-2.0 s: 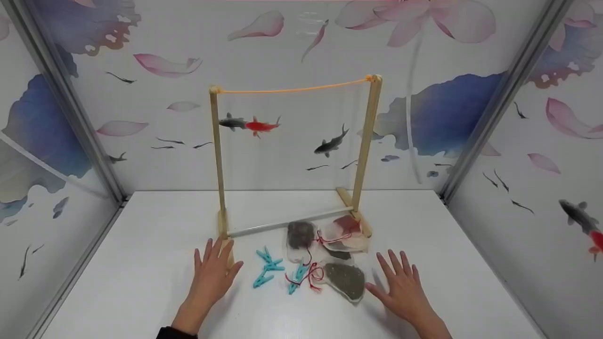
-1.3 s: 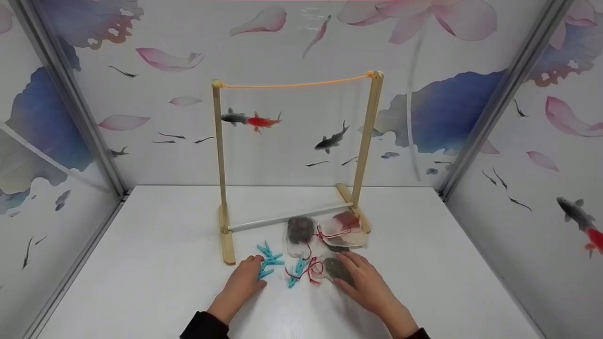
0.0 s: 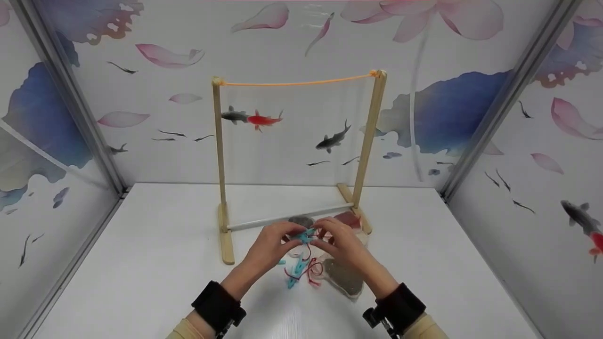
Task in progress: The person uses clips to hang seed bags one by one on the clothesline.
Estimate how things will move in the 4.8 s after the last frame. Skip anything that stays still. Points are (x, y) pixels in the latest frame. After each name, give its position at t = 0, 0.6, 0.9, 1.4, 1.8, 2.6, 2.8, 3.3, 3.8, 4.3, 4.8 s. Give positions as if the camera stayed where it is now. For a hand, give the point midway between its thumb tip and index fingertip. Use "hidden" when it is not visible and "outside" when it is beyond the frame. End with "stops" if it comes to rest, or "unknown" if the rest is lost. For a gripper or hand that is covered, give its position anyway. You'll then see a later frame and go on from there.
mesh bag of green seeds: (341, 277) (341, 277) (341, 277) (342, 273) (335, 247) (279, 193) (273, 164) (265, 127) (269, 125) (265, 131) (267, 136)
blue plastic clip: (306, 235) (310, 236) (327, 228) (341, 223) (344, 214) (308, 131) (291, 105) (270, 83) (267, 92) (271, 98) (272, 101)
left hand: (309, 238) (314, 236) (321, 244) (331, 253) (340, 229) (290, 171) (278, 141) (263, 103) (259, 95) (262, 100) (264, 104)
right hand: (315, 236) (321, 236) (336, 229) (351, 223) (355, 211) (315, 133) (299, 108) (279, 83) (276, 90) (278, 94) (277, 97)

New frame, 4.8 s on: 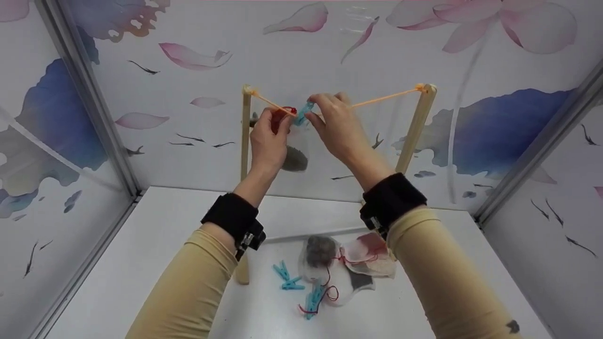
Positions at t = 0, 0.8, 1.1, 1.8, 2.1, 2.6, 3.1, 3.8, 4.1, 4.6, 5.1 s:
mesh bag of large dark brown seeds: (319, 254) (319, 254) (319, 254) (319, 254) (319, 254) (319, 254) (319, 254) (319, 254) (319, 254) (326, 250) (324, 228)
blue plastic clip: (292, 284) (292, 284) (292, 284) (296, 290) (307, 279) (325, 292) (328, 289) (357, 271) (355, 271) (357, 261) (352, 186)
left hand: (295, 117) (288, 153) (313, 225) (300, 289) (314, 278) (336, 291) (334, 288) (319, 285) (320, 275) (323, 254) (333, 204)
right hand: (311, 111) (333, 180) (330, 254) (332, 300) (335, 289) (340, 293) (339, 297) (368, 281) (366, 282) (370, 271) (366, 193)

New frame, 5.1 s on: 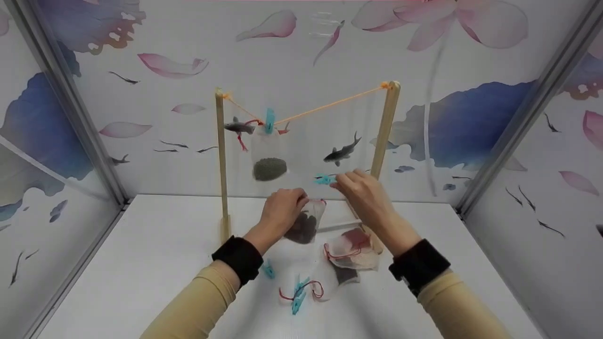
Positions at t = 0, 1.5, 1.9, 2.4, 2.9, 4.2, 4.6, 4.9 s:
mesh bag of large dark brown seeds: (303, 223) (301, 149) (307, 158) (298, 158) stops
blue plastic clip: (325, 180) (309, 122) stops
blue plastic clip: (301, 288) (301, 288) (301, 288) (301, 288) (300, 295) (310, 282) (316, 285) (316, 284)
blue plastic clip: (297, 304) (297, 304) (297, 304) (297, 304) (297, 304) (300, 287) stops
left hand: (311, 200) (305, 129) (309, 137) (318, 191) (307, 285) (321, 287) stops
right hand: (339, 186) (320, 124) (323, 125) (335, 170) (316, 292) (320, 285) (322, 292) (323, 291)

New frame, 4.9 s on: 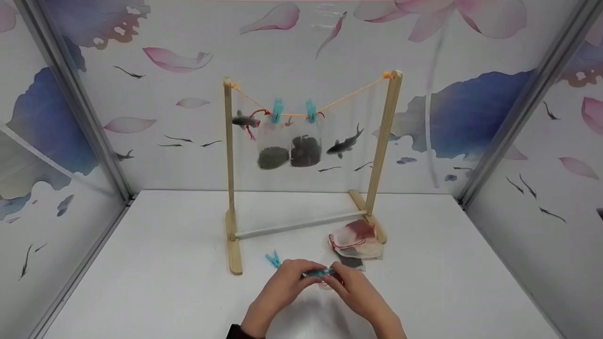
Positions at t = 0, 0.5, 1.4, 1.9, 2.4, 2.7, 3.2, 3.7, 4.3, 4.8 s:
mesh bag of fine black seeds: (350, 262) (350, 262) (345, 268) (345, 255) (336, 217) (340, 169) (331, 158) (331, 148) (330, 142) (330, 142)
blue plastic clip: (322, 273) (329, 269) (349, 257) (357, 248) (371, 189) (368, 139) (347, 95) (345, 100) (341, 103) (340, 104)
left hand: (330, 274) (328, 269) (332, 277) (338, 245) (341, 192) (342, 152) (341, 127) (333, 116) stops
right hand: (330, 278) (344, 271) (363, 263) (371, 253) (386, 198) (380, 146) (360, 101) (357, 105) (353, 106) (351, 108)

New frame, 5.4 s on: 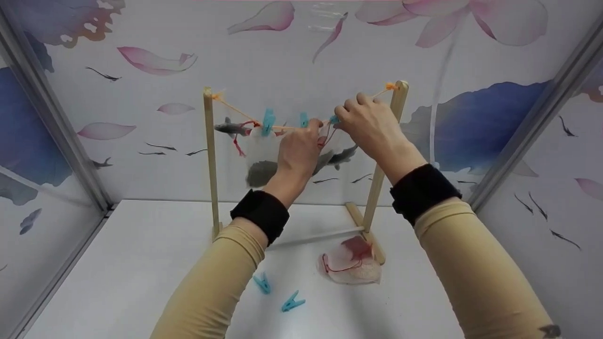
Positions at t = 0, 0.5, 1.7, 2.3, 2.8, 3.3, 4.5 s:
blue plastic clip: (293, 302) (293, 302) (293, 302) (293, 302) (297, 310) (314, 311) (325, 305)
left hand: (325, 134) (324, 134) (321, 153) (322, 257) (300, 314) (321, 312) (336, 306)
right hand: (345, 124) (342, 124) (343, 122) (341, 203) (322, 329) (329, 310) (340, 309)

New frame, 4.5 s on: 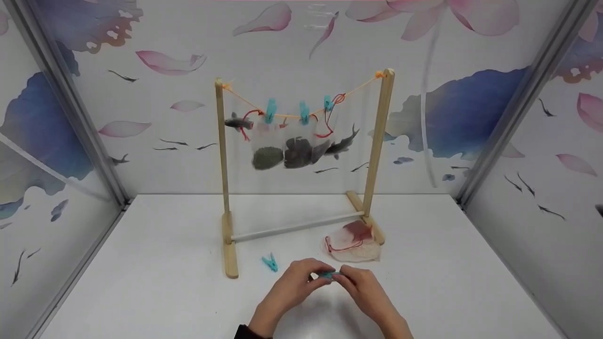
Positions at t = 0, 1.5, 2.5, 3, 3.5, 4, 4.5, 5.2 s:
mesh bag of red seeds: (352, 233) (357, 232) (347, 222) (352, 153) (348, 132) (344, 134) (342, 135) (348, 131)
blue plastic clip: (328, 275) (370, 256) (379, 222) (384, 105) (356, 85) (352, 91) (348, 93) (351, 97)
left hand: (338, 275) (344, 246) (354, 196) (358, 127) (349, 112) (346, 108) (339, 105) (350, 117)
right hand: (341, 279) (382, 263) (391, 228) (394, 116) (366, 91) (361, 95) (363, 95) (359, 99)

